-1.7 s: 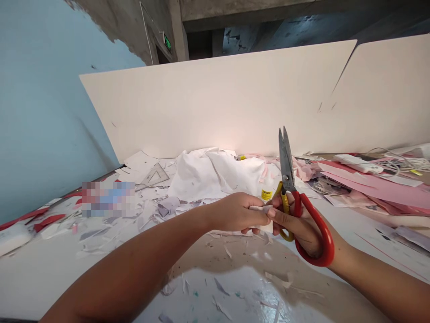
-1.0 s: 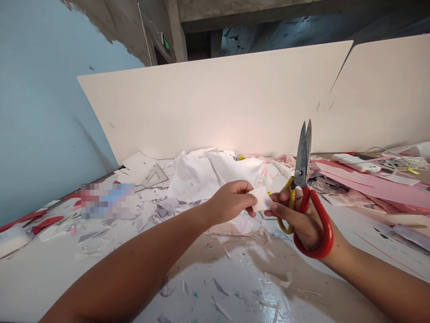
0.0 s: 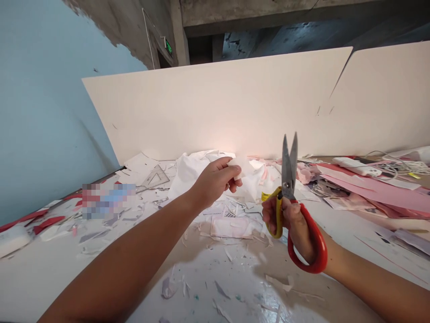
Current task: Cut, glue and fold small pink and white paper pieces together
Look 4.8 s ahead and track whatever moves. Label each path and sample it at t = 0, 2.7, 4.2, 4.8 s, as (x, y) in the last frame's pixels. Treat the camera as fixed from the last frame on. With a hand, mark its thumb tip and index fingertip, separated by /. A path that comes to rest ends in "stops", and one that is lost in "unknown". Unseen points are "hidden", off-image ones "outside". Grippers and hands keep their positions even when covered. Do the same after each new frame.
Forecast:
red and yellow handled scissors: (288, 190) hidden (268, 202) (268, 202)
small white paper piece: (240, 167) (251, 178) stops
left hand: (240, 170)/(235, 176) (249, 181)/(245, 189) (253, 180)/(248, 189) (253, 179)/(246, 188)

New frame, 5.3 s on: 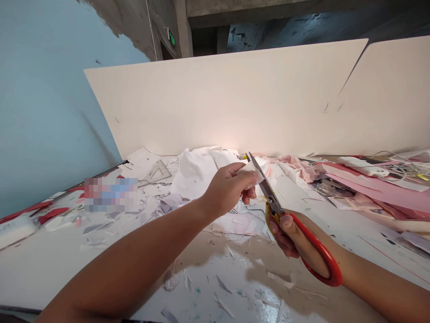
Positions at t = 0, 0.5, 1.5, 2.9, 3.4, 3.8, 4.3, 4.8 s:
red and yellow handled scissors: (272, 200) (272, 201) (270, 201) (293, 185) (272, 199) (289, 191) (311, 181) (280, 193)
small white paper piece: (253, 173) (254, 175) (255, 180) (257, 178) (244, 162) (250, 169) (273, 203) (248, 170)
left hand: (258, 176)/(249, 184) (258, 180)/(246, 188) (257, 184)/(249, 192) (259, 182)/(253, 185) (243, 165)/(238, 170) (251, 172)/(246, 178) (275, 205)/(266, 208) (249, 173)/(241, 180)
right hand: (281, 215)/(277, 236) (302, 220)/(269, 235) (277, 214)/(287, 237) (288, 203)/(268, 207) (286, 216)/(262, 220) unknown

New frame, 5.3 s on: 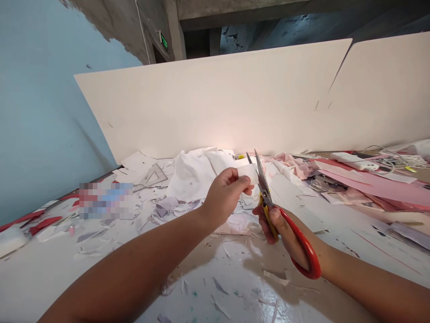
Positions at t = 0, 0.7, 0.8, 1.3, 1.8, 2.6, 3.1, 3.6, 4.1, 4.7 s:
red and yellow handled scissors: (266, 196) (267, 196) (267, 197) (267, 198) (279, 188) (292, 183) stops
small white paper piece: (247, 174) (251, 177) (251, 177) (251, 177) (258, 194) (262, 195) (263, 195) (265, 198) stops
left hand: (249, 177)/(243, 185) (253, 180)/(249, 186) (252, 180)/(249, 186) (253, 180)/(249, 187) (258, 197)/(254, 201) (260, 197)/(253, 203) (261, 198)/(255, 201) (252, 209)/(259, 190) (264, 202)/(259, 203) (261, 197)/(252, 197)
right hand: (272, 208)/(270, 230) (269, 208)/(261, 225) (268, 208)/(262, 225) (267, 209)/(274, 232) (277, 198)/(266, 216) (267, 197)/(271, 205) (271, 195)/(274, 202) (269, 197)/(276, 202) (266, 199)/(270, 212) (266, 204)/(270, 204)

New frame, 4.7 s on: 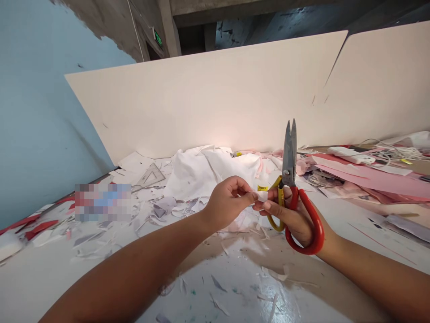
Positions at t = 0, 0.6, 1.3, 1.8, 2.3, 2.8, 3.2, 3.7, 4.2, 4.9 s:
red and yellow handled scissors: (289, 178) (295, 177) (299, 179) (290, 181) (277, 181) (279, 180) (284, 179) (280, 182) (287, 182) (276, 186)
left hand: (258, 194)/(248, 194) (260, 196)/(248, 192) (269, 200)/(265, 202) (259, 196)/(252, 202) (266, 208)/(255, 212) (269, 213)/(258, 220) (268, 212)/(258, 220) (264, 202)/(261, 206) (264, 203)/(263, 213) (260, 198)/(259, 208)
right hand: (263, 200)/(267, 200) (265, 196)/(269, 200) (267, 195)/(270, 203) (264, 197)/(264, 206) (259, 201)/(268, 209) (261, 197)/(260, 205) (266, 195)/(260, 203) (262, 197)/(273, 211) (266, 200)/(271, 207) (259, 203)/(276, 214)

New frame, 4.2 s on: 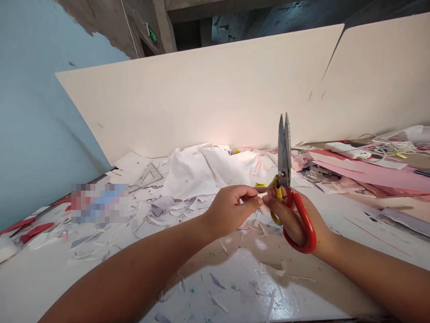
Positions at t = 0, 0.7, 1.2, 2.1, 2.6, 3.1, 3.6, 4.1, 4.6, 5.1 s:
red and yellow handled scissors: (284, 179) (273, 182) (264, 187) (266, 185) (258, 191) stops
small white paper piece: (262, 198) (258, 198) (254, 193) (236, 161) (239, 161) (241, 163) stops
left hand: (262, 200)/(261, 210) (257, 196)/(256, 205) (253, 190)/(251, 196) (237, 160)/(234, 169) (237, 158)/(235, 165) (237, 160)/(236, 166) stops
right hand: (264, 197)/(268, 203) (257, 200)/(274, 211) (255, 206)/(261, 214) (262, 202)/(255, 208) (264, 208)/(253, 216) (266, 213)/(255, 222) (260, 205)/(259, 223) (258, 204)/(260, 223) (256, 204)/(264, 226) (256, 206)/(265, 229)

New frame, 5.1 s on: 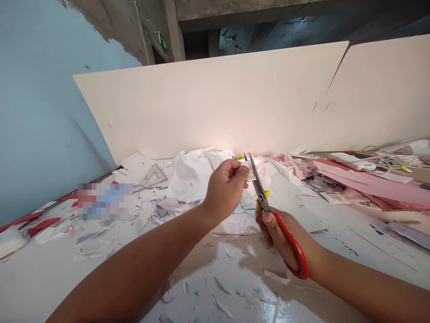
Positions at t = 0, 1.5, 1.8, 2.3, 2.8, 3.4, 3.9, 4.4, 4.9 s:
red and yellow handled scissors: (262, 197) (289, 178) (284, 179) (280, 178) (283, 179) (262, 194) (273, 189) stops
small white paper piece: (249, 171) (265, 196) (264, 200) (259, 202) (256, 201) (249, 214) (258, 209) (257, 208) (254, 210)
left hand: (247, 166)/(245, 174) (262, 192)/(264, 196) (257, 189)/(269, 195) (246, 202)/(262, 195) (255, 196)/(252, 200) (238, 218)/(238, 218) (245, 231)/(244, 227) (241, 228)/(246, 227) (217, 195)/(217, 198)
right hand: (263, 211)/(270, 235) (270, 195)/(272, 200) (269, 199)/(269, 205) (265, 200)/(266, 203) (270, 189)/(265, 202) (258, 214)/(262, 218) (263, 209)/(267, 211) stops

